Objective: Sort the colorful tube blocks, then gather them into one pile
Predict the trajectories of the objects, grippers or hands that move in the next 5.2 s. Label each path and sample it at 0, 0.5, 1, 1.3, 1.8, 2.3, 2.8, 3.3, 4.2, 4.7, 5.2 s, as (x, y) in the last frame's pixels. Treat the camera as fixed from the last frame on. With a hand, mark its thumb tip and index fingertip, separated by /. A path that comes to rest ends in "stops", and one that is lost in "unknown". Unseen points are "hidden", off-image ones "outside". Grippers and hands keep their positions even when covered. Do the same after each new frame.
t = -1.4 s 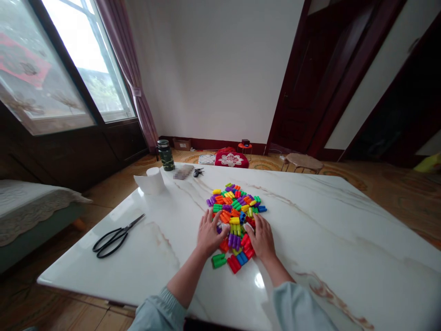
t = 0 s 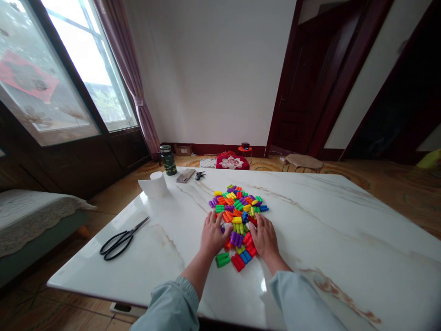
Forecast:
purple tube block: hidden hidden hidden hidden hidden hidden (255, 227) (249, 229) (252, 227) (250, 225) (244, 227)
green tube block: hidden hidden hidden hidden hidden hidden (245, 222) (239, 230) (237, 223) (234, 220) (233, 218)
left hand: (230, 226)/(224, 213) (232, 230)/(231, 214) (231, 228)/(229, 213) (231, 229)/(229, 213) (231, 227)/(225, 210) (232, 227)/(225, 210) (231, 224)/(230, 212) (244, 231)/(243, 222) (237, 225)/(239, 221) (233, 224)/(235, 214) (234, 228)/(231, 207)
right hand: (250, 224)/(255, 213) (245, 229)/(245, 213) (255, 211)/(256, 202) (253, 202)/(254, 200) (250, 205)/(248, 199) (242, 204)/(237, 199) (253, 232)/(253, 227) (249, 232)/(249, 227) (251, 230)/(253, 222) (248, 230)/(252, 218) (245, 232)/(254, 214)

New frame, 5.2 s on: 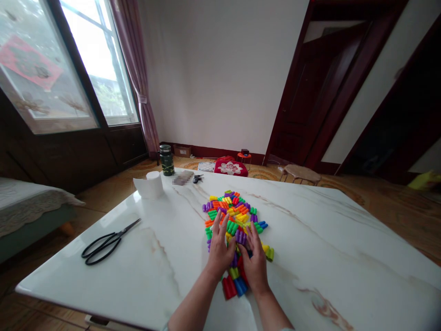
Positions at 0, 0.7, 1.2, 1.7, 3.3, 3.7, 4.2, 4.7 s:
yellow tube block: (265, 250) (259, 249) (256, 242) (249, 233) stops
blue tube block: (263, 224) (263, 224) (263, 224) (263, 224) (249, 225) hidden hidden hidden
left hand: (230, 237)/(229, 215) (226, 232)/(233, 229) (209, 231)/(207, 220) (213, 234)/(211, 224) stops
right hand: (242, 243)/(253, 224) (257, 246)/(257, 231) (260, 246)/(258, 241) (261, 224)/(263, 221) (252, 208)/(247, 216) (255, 221)/(251, 212) (248, 222)/(249, 222) (267, 240)/(266, 238)

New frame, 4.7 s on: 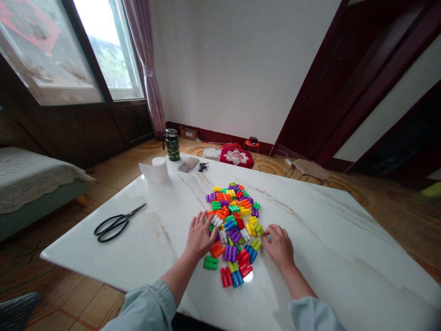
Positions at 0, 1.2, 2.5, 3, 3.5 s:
right hand: (267, 236)/(266, 234) (259, 207)/(262, 208) (257, 206)/(259, 203) (261, 201)/(260, 200) (262, 202)/(262, 201)

